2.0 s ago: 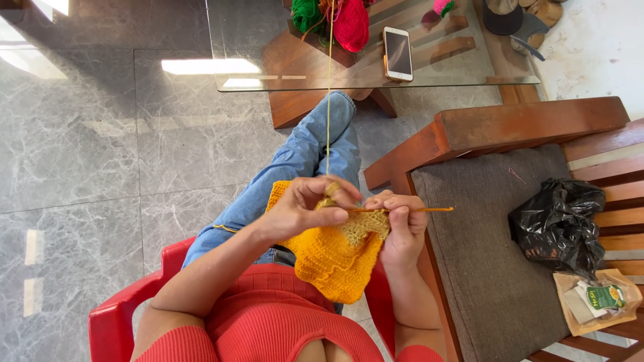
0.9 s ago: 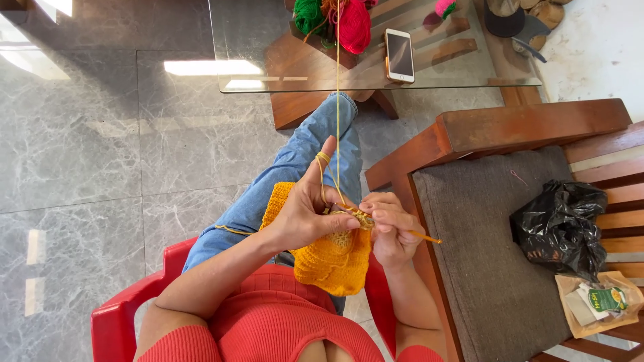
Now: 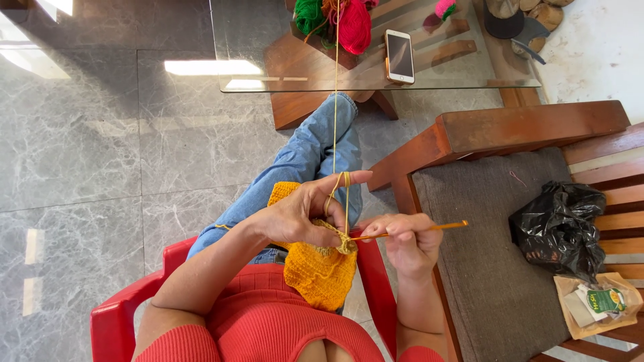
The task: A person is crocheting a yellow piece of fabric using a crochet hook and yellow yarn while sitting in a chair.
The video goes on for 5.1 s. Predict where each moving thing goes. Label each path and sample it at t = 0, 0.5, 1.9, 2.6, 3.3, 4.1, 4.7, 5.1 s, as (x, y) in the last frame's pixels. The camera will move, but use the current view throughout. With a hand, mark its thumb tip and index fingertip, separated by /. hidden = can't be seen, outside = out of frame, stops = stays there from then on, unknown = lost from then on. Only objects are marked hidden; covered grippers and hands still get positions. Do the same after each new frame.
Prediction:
yellow crocheted fabric: (318, 263) (328, 253) (320, 262) (328, 256) (338, 257) (338, 267) (330, 260) (320, 262)
orange crochet hook: (411, 230) (399, 223) (404, 243) (406, 259) (407, 214) (422, 249) (407, 240) (413, 245)
left hand: (342, 253)/(372, 172) (371, 234)/(360, 156) (346, 219)/(365, 195) (354, 226)/(363, 184) (352, 228)/(352, 212) (372, 246)/(374, 173) (358, 228)/(357, 168) (351, 224)/(364, 200)
right hand: (408, 234)/(391, 233) (391, 217)/(382, 215) (386, 233)/(382, 226) (398, 258)/(394, 246) (404, 212)/(391, 214) (411, 243)/(401, 233) (400, 239)/(387, 227) (406, 245)/(395, 236)

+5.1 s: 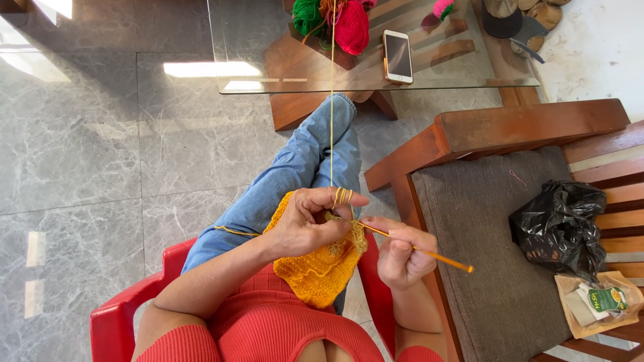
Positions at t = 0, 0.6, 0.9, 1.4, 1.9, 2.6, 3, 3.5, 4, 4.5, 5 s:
yellow crocheted fabric: (320, 263) (323, 266) (337, 264) (330, 266) (332, 261) (320, 272) (330, 264) (343, 256) (333, 262) (325, 264) (323, 266)
orange crochet hook: (413, 246) (408, 219) (395, 221) (377, 230) (404, 227) (410, 243) (387, 218) (405, 229) (409, 219) (411, 223) (402, 245)
left hand: (351, 225)/(363, 201) (352, 226)/(355, 209) (362, 231)/(363, 196) (361, 221)/(333, 152) (355, 233)/(330, 148) (338, 255)/(369, 185) (355, 217)/(345, 156) (363, 233)/(358, 166) (366, 240)/(373, 181) (353, 233)/(369, 182) (346, 222)/(367, 181)
right hand: (405, 246)/(395, 237) (418, 220)/(403, 220) (394, 220)/(383, 219) (361, 218)/(361, 214) (398, 228)/(385, 219) (407, 247)/(392, 241) (389, 218)/(377, 218) (392, 221)/(388, 215) (421, 219)/(405, 215) (420, 223)/(409, 218) (384, 233)/(380, 220)

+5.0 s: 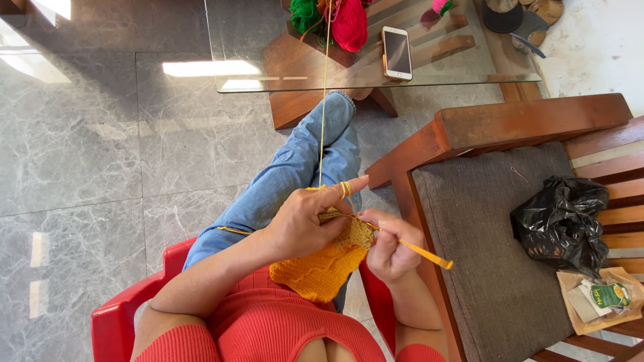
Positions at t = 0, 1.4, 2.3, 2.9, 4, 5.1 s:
yellow crocheted fabric: (322, 263) (343, 257) (335, 253) (327, 264) (335, 265) (338, 258)
orange crochet hook: (401, 241) (412, 218) (383, 241) (417, 240) (404, 207) (403, 205)
left hand: (345, 219)/(365, 178) (351, 225)/(345, 217) (372, 229)/(347, 149) (355, 234)/(363, 169) (356, 226)/(372, 181) (357, 220)/(350, 159)
right hand: (383, 229)/(378, 217) (411, 215)/(398, 216) (368, 231)/(371, 229) (417, 240)/(403, 233) (417, 204)/(402, 206) (410, 202)/(397, 203)

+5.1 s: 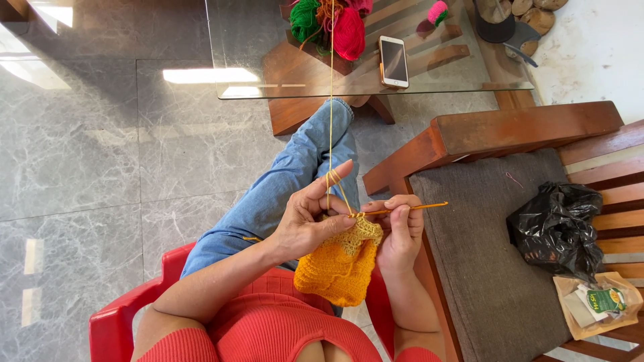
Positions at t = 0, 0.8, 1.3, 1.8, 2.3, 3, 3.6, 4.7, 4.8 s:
yellow crocheted fabric: (337, 261) (337, 263) (337, 256) (335, 258) (329, 263) (331, 259) (339, 274) (251, 215) (249, 217)
orange crochet hook: (401, 209) (388, 229) (385, 222) (402, 232) (411, 239) (392, 213) (468, 244) (368, 225) (374, 237)
left hand: (356, 223)/(349, 164) (358, 226)/(346, 164) (356, 224)/(347, 167) (350, 219)/(352, 175) (344, 226)/(359, 190) (358, 211)/(370, 177) (339, 252)/(414, 151) (346, 214)/(348, 172) (334, 228)/(339, 190)
right hand: (408, 207)/(395, 207) (379, 227)/(370, 219) (382, 227)/(370, 215) (396, 230)/(385, 221) (409, 239)/(395, 231) (388, 210)/(376, 212) (429, 234)/(416, 219) (364, 214)/(365, 203) (372, 227)/(365, 223)

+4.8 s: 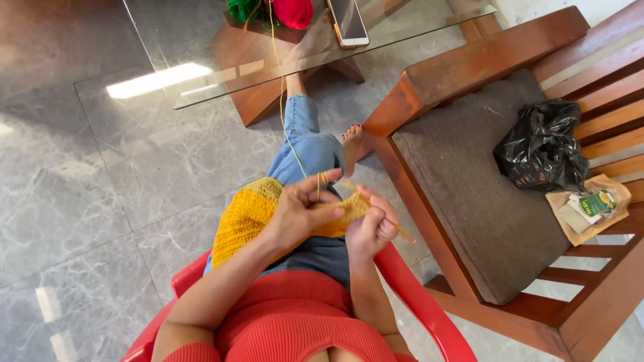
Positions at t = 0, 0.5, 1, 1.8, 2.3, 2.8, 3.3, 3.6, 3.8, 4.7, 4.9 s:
yellow crocheted fabric: (257, 219) (253, 215) (259, 212) (259, 210) (264, 206) (261, 206) (266, 209) stops
orange crochet hook: (382, 214) (382, 213) (387, 219) (390, 215) (381, 212) (376, 216) (387, 217) (366, 231) (379, 220) (388, 218) (394, 226)
left hand: (343, 214)/(340, 175) (334, 230)/(338, 198) (334, 216)/(343, 197) (344, 212)/(343, 198) (332, 204)/(334, 159) (339, 219)/(341, 151) (359, 246)/(366, 183) (361, 218)/(353, 173) (359, 218)/(349, 167) (351, 216)/(348, 180) (346, 216)/(348, 191)
right hand: (379, 205)/(371, 202) (392, 213)/(380, 212) (383, 213)/(373, 215) (399, 215)/(385, 215) (385, 208)/(373, 211) (384, 213)/(371, 214) (389, 215)/(375, 215) (358, 219)/(358, 213) (377, 217)/(367, 210) (388, 215)/(376, 212) (396, 223)/(384, 220)

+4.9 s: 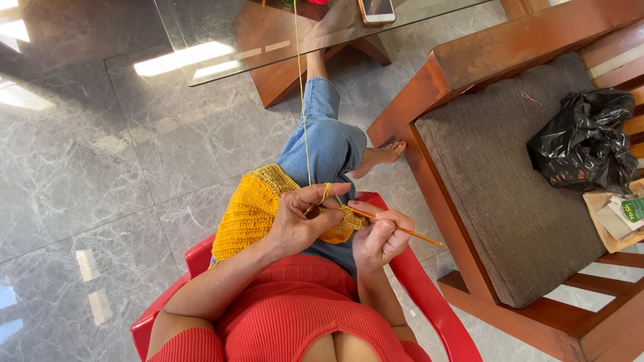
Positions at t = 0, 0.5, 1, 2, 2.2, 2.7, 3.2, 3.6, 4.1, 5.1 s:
orange crochet hook: (392, 225) (389, 215) (373, 224) (364, 212) (376, 212) (394, 230) (393, 237) (400, 231) (399, 226) (372, 223)
left hand: (342, 216)/(344, 189) (338, 223)/(339, 217) (347, 215)/(322, 154) (350, 219)/(317, 154) (344, 216)/(317, 154) (342, 220)/(328, 158) (331, 232)/(353, 178) (342, 225)/(351, 177) (338, 229)/(352, 184) (342, 218)/(326, 156)
right hand: (393, 222)/(382, 219) (397, 216)/(382, 218) (371, 222)/(364, 217) (365, 213)/(355, 207) (381, 211)/(368, 208) (392, 228)/(381, 223) (397, 238)/(383, 234) (405, 231)/(390, 226) (408, 228)/(393, 225) (361, 208)/(357, 208)

